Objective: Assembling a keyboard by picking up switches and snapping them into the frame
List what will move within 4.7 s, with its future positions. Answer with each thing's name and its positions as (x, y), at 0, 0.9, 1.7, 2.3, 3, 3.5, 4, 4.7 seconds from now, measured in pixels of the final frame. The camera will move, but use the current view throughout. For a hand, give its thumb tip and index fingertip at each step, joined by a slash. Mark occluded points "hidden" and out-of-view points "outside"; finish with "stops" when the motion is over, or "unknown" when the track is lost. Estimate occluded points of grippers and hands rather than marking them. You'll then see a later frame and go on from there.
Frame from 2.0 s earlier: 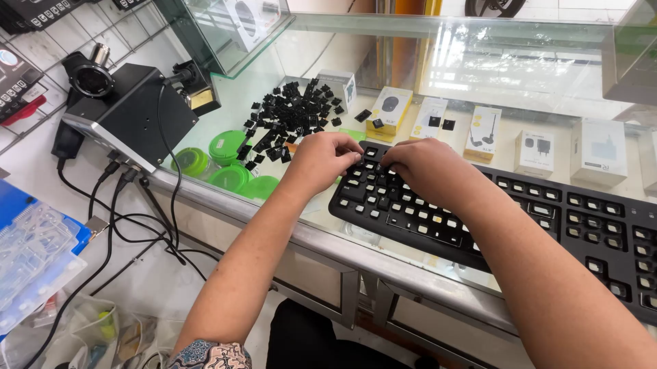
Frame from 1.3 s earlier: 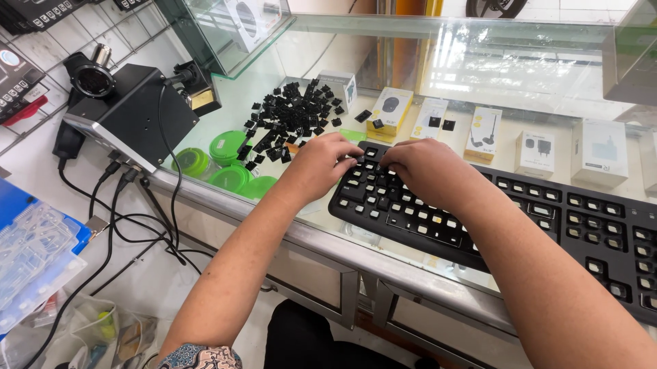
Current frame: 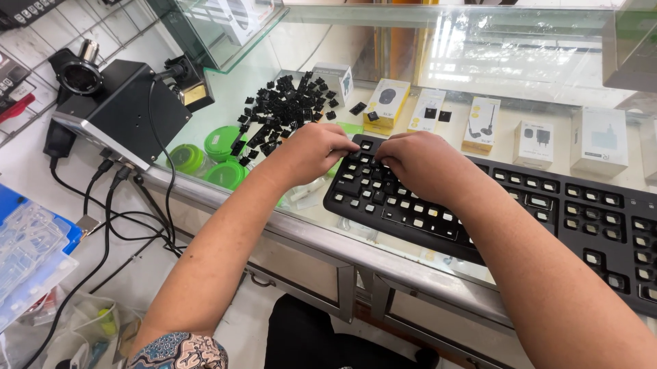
black keycap: (353, 155) (354, 155) (355, 154) (344, 147) (341, 149) (346, 152) stops
left hand: (348, 150)/(357, 152) (351, 158)/(358, 148) (348, 153)/(357, 149) (337, 145)/(350, 138) (335, 142)/(348, 142) (341, 151)/(350, 146) stops
right hand: (386, 159)/(379, 163) (386, 160)/(380, 164) (385, 161)/(379, 163) (371, 164)/(354, 157) (372, 150)/(351, 155) (377, 147)/(358, 159) (363, 153)/(352, 154) (368, 150)/(354, 158)

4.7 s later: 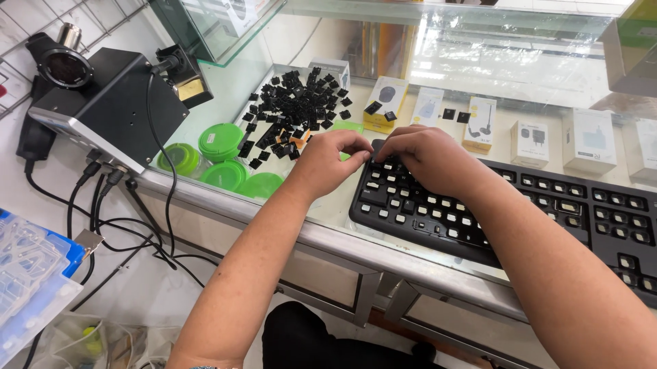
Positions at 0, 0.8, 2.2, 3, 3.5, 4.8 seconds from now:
black keycap: (373, 156) (373, 156) (361, 144) (366, 151) (366, 150) (375, 160)
left hand: (367, 153)/(373, 149) (365, 155)/(374, 152) (357, 143)/(361, 143) (360, 148)/(367, 147) (362, 149)/(368, 147) (371, 160)/(374, 153)
right hand: (396, 155)/(381, 162) (402, 155)/(380, 162) (384, 164)/(373, 160) (376, 165)/(376, 160) (373, 166)/(374, 159) (395, 155)/(382, 157)

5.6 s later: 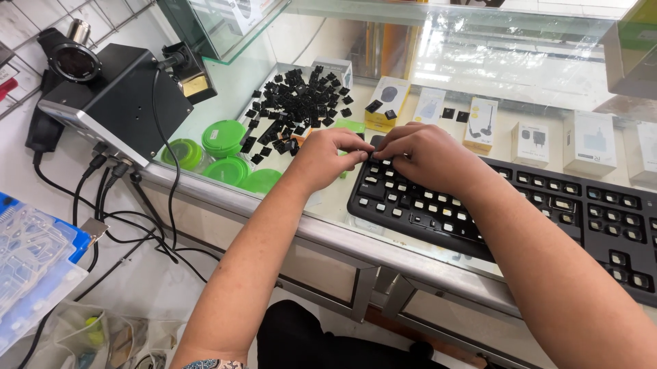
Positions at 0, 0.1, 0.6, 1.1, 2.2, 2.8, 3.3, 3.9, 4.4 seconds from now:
black keycap: hidden hidden hidden hidden hidden hidden (275, 116) (341, 146) (344, 144)
left hand: (364, 154)/(372, 148) (363, 155)/(372, 148) (360, 149)/(367, 146) (298, 105)/(310, 113) (360, 145)/(364, 134) (265, 139)/(268, 134) (279, 118)/(279, 118) (344, 143)/(347, 130) (312, 135)/(314, 136)
right hand: (394, 160)/(380, 162) (396, 157)/(381, 162) (402, 148)/(378, 159) (498, 77)/(464, 61) (512, 155)/(499, 139) (511, 153)/(496, 138) (519, 152)/(503, 139) stops

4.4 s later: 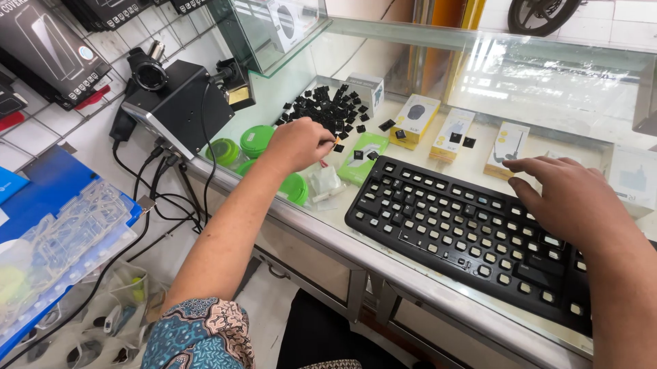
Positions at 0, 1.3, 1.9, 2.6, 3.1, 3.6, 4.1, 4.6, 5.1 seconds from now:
black keycap: hidden (338, 136) (326, 140) (384, 146) (389, 155) (404, 161) (422, 169) (446, 180) (476, 187)
left hand: (330, 144)/(333, 145) (344, 137)/(344, 142) (338, 148)/(332, 141) (388, 150)/(399, 152) (391, 159)/(399, 152) (406, 168)/(413, 160) (421, 177)/(427, 168) (439, 186)/(449, 178) (472, 192)/(480, 181)
right hand: (515, 182)/(505, 165) (515, 182)/(503, 168) (518, 183)/(506, 167) (518, 182)/(506, 167) (522, 182)/(510, 168) (519, 182)/(507, 168) (522, 180)/(510, 166) (526, 178)/(515, 163) (529, 177)/(520, 167)

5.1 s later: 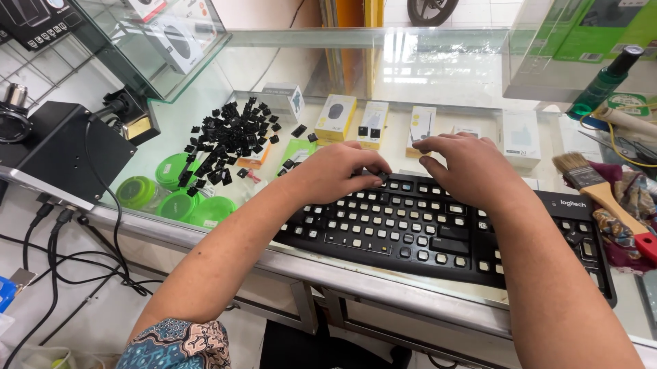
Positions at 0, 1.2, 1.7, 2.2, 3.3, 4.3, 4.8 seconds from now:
black keycap: hidden hidden hidden hidden (259, 159) (394, 181) (394, 179)
left hand: (380, 183)/(385, 171) (383, 181)/(380, 182) (366, 193)/(382, 173) (289, 165)/(310, 150) (263, 168)/(263, 141) (391, 185)/(392, 180) (392, 180)/(388, 179)
right hand: (426, 158)/(419, 150) (401, 179)/(399, 176) (400, 179)/(397, 172) (403, 175)/(397, 167) (404, 170)/(397, 165) (414, 172)/(410, 168) (413, 171)/(411, 170)

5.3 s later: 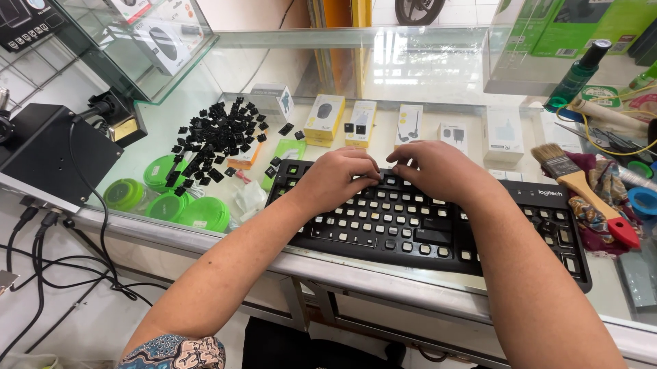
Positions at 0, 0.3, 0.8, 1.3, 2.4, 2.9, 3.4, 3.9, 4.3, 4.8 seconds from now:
black keycap: hidden hidden hidden (197, 175) (209, 170) (218, 176) (257, 165) stops
left hand: (377, 181)/(372, 181) (377, 179)/(376, 181) (373, 187)/(375, 186) (194, 181)/(192, 179) (205, 176)/(203, 163) (204, 185)/(211, 171) (253, 158)/(259, 155) (178, 196)/(175, 185) (169, 178)/(175, 179) (176, 185)/(182, 175)

